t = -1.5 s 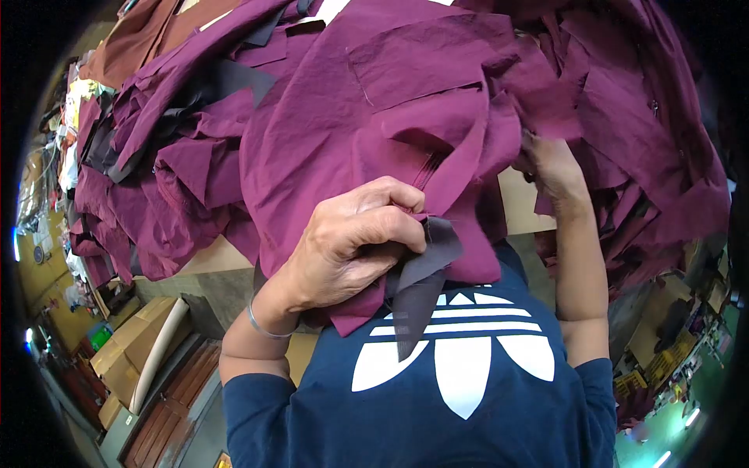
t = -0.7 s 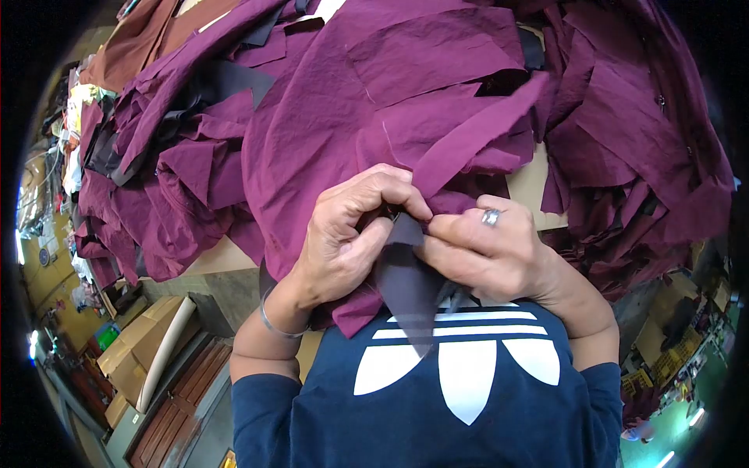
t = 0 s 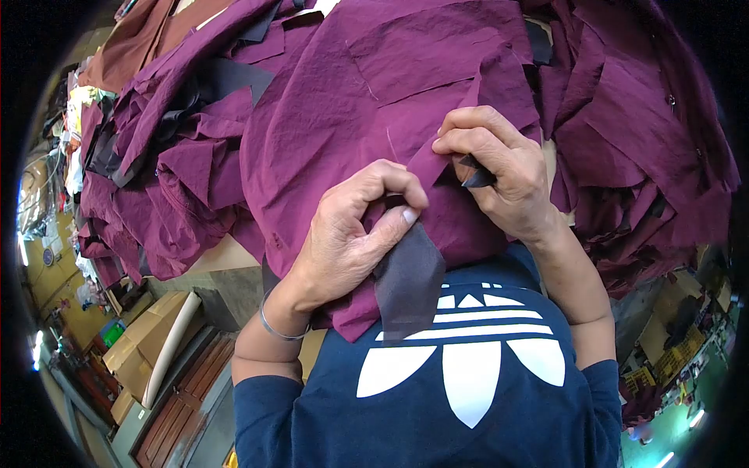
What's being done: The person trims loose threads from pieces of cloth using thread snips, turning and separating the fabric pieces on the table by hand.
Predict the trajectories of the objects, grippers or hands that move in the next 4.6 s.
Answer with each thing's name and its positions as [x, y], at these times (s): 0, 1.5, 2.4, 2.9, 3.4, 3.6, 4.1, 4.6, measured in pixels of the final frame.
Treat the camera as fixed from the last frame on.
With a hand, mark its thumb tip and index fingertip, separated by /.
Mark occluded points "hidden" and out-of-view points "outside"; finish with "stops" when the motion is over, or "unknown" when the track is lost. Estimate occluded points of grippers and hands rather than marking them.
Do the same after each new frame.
black thread snips: [477, 175] [451, 194] [448, 200] [462, 208] [496, 175] [495, 173] [509, 179] hidden
maroon garment piece with dark lining: [380, 123] [372, 122] [372, 126] [371, 116] [372, 112] [370, 109] [355, 140] [261, 79]
left hand: [419, 212]/[418, 192] [428, 207]/[430, 157] [426, 212]/[433, 171] [425, 207]/[410, 152] [427, 219]/[389, 168] [429, 221]/[399, 174] [241, 173]/[265, 156] [301, 125]/[303, 99]
right hand: [454, 161]/[442, 147] [474, 207]/[465, 169] [471, 213]/[461, 175] [478, 219]/[470, 180] [450, 182]/[446, 155] [458, 181]/[464, 167] [447, 156]/[423, 120] [469, 117]/[459, 60]

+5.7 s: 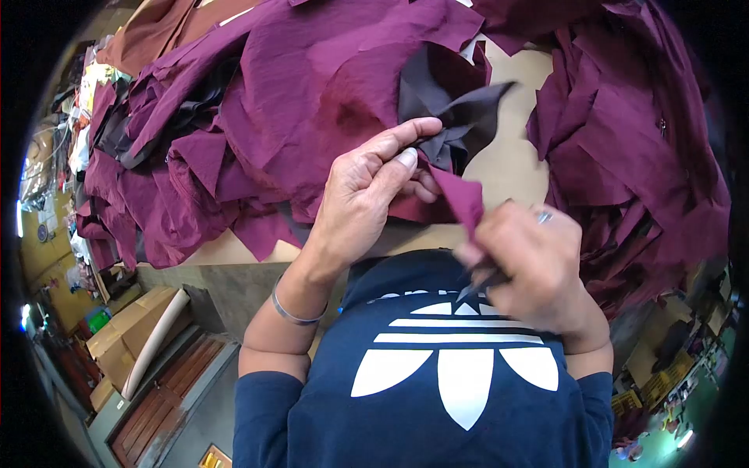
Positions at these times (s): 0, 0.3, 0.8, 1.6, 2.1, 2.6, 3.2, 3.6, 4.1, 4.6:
black thread snips: [482, 281] [427, 330] [489, 236] [477, 168] [491, 158] [462, 198] [464, 202] [460, 200] [457, 203] [566, 182]
maroon garment piece with dark lining: [357, 94] [356, 98] [353, 101] [350, 111] [346, 111] [345, 111] [345, 114] [345, 115] [347, 116] [354, 105]
left hand: [415, 154]/[436, 128] [438, 191]/[434, 132] [430, 193]/[426, 132] [425, 207]/[425, 169] [429, 201]/[437, 165] [439, 212]/[445, 164] [444, 216]/[449, 166] [448, 219]/[454, 169] [447, 219]/[452, 169] [435, 216]/[457, 187]
right hand: [478, 253]/[484, 241] [434, 314]/[430, 296] [453, 237]/[466, 221] [439, 176]/[439, 154] [472, 172]/[468, 135] [484, 216]/[473, 181] [488, 218]/[478, 187] [485, 217]/[474, 185] [484, 225]/[471, 190] [519, 179]/[537, 155]

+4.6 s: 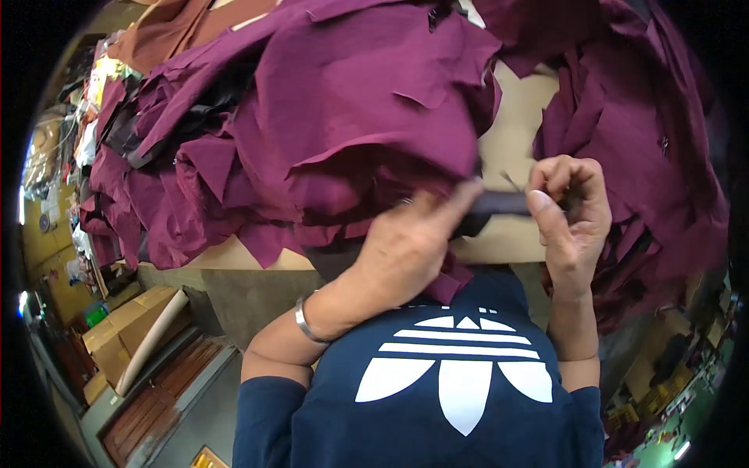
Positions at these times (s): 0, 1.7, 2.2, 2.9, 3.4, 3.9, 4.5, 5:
black thread snips: [569, 204] hidden hidden [681, 172] [697, 221] [297, 116] [411, 55] [214, 153]
maroon garment piece with dark lining: [363, 117] hidden [676, 75] [666, 74] [596, 5] stops
maroon garment piece with dark lining: [181, 99] [181, 99] [181, 99] [181, 99] [210, 88] [209, 129] [215, 124] [216, 109]

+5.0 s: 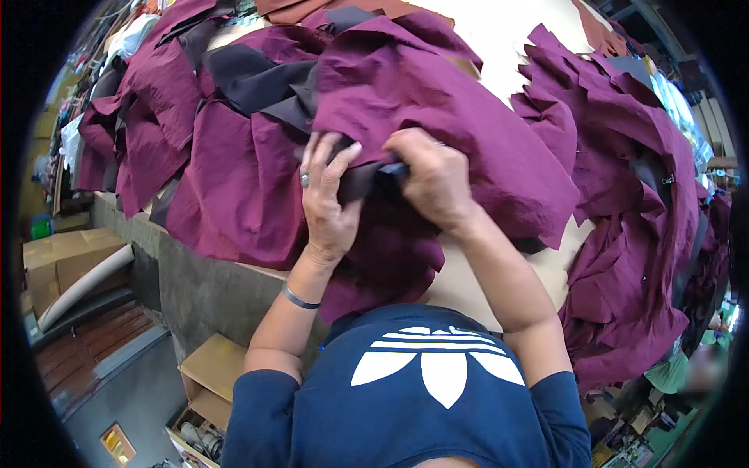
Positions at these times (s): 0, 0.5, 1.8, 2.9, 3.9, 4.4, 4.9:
black thread snips: [396, 171] hidden [374, 190] [542, 195] [513, 279] [494, 319] [521, 294]
maroon garment piece with dark lining: [421, 129] [476, 187] [447, 184] [497, 217] [489, 215] [491, 222] [491, 227]
left hand: [362, 180]/[356, 144] [357, 211]/[356, 178] [269, 183]/[283, 155] [423, 277]/[437, 275] [455, 297]/[461, 284] [452, 294]/[451, 278] [443, 296]/[449, 287]
right hand: [403, 160]/[393, 141] [552, 279]/[539, 255] [360, 191]/[363, 145] [527, 185]/[525, 206] [498, 305]/[511, 284] [487, 301]/[494, 298] [494, 295]/[494, 267]

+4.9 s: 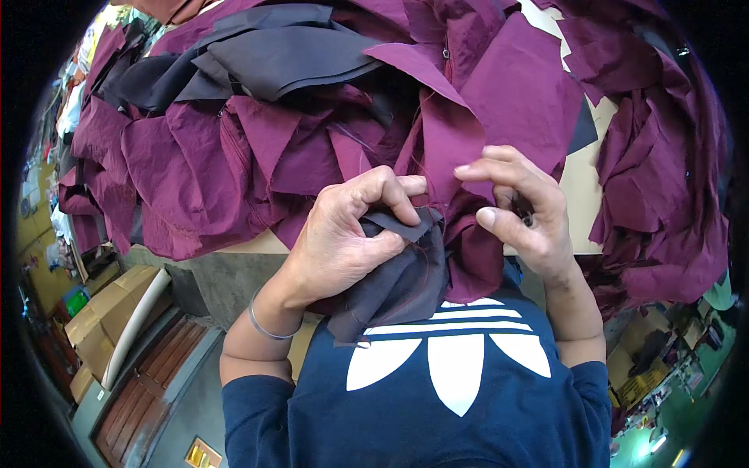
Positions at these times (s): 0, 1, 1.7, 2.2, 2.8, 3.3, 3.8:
black thread snips: [522, 211] [508, 275] [493, 250] [490, 238] [472, 210] [469, 211] [467, 212]
maroon garment piece with dark lining: [439, 117] [441, 118] [442, 117] [446, 118] [453, 124] stops
left hand: [404, 234]/[405, 221] [423, 221]/[434, 173] [432, 228]/[432, 172] [438, 219]/[444, 180] [446, 227]/[452, 175] [445, 230]/[455, 179] [447, 230]/[458, 182]
right hand: [482, 217]/[467, 176] [479, 257]/[453, 228] [461, 235]/[458, 219] [474, 250]/[474, 190] [480, 213]/[488, 203] [482, 215]/[481, 195] [482, 213]/[481, 193]

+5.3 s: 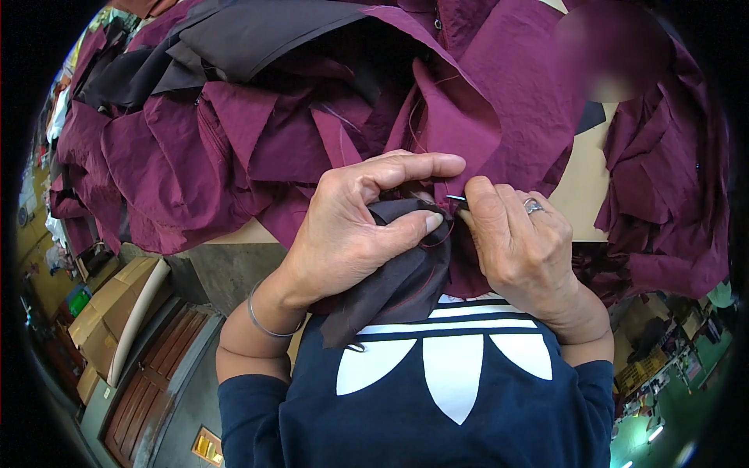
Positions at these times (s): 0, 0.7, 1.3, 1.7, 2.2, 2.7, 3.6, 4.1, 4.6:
black thread snips: [459, 202] [517, 225] [478, 261] [502, 203] [502, 212] [503, 222] hidden hidden [570, 104]
maroon garment piece with dark lining: [445, 105] [439, 96] [438, 78] [421, 94] [268, 116] [395, 42] [382, 26] [385, 32] [422, 47]
left hand: [440, 224]/[452, 165] [423, 214]/[409, 144] [417, 176]/[427, 136] [371, 247]/[385, 214] [220, 299]/[208, 214] [424, 140]/[450, 124] [380, 194]/[361, 188] [375, 170]/[385, 158] [449, 206]/[449, 136]
right hand: [478, 203]/[477, 182] [469, 222]/[493, 166] [467, 245]/[459, 209] [499, 215]/[486, 184] unknown

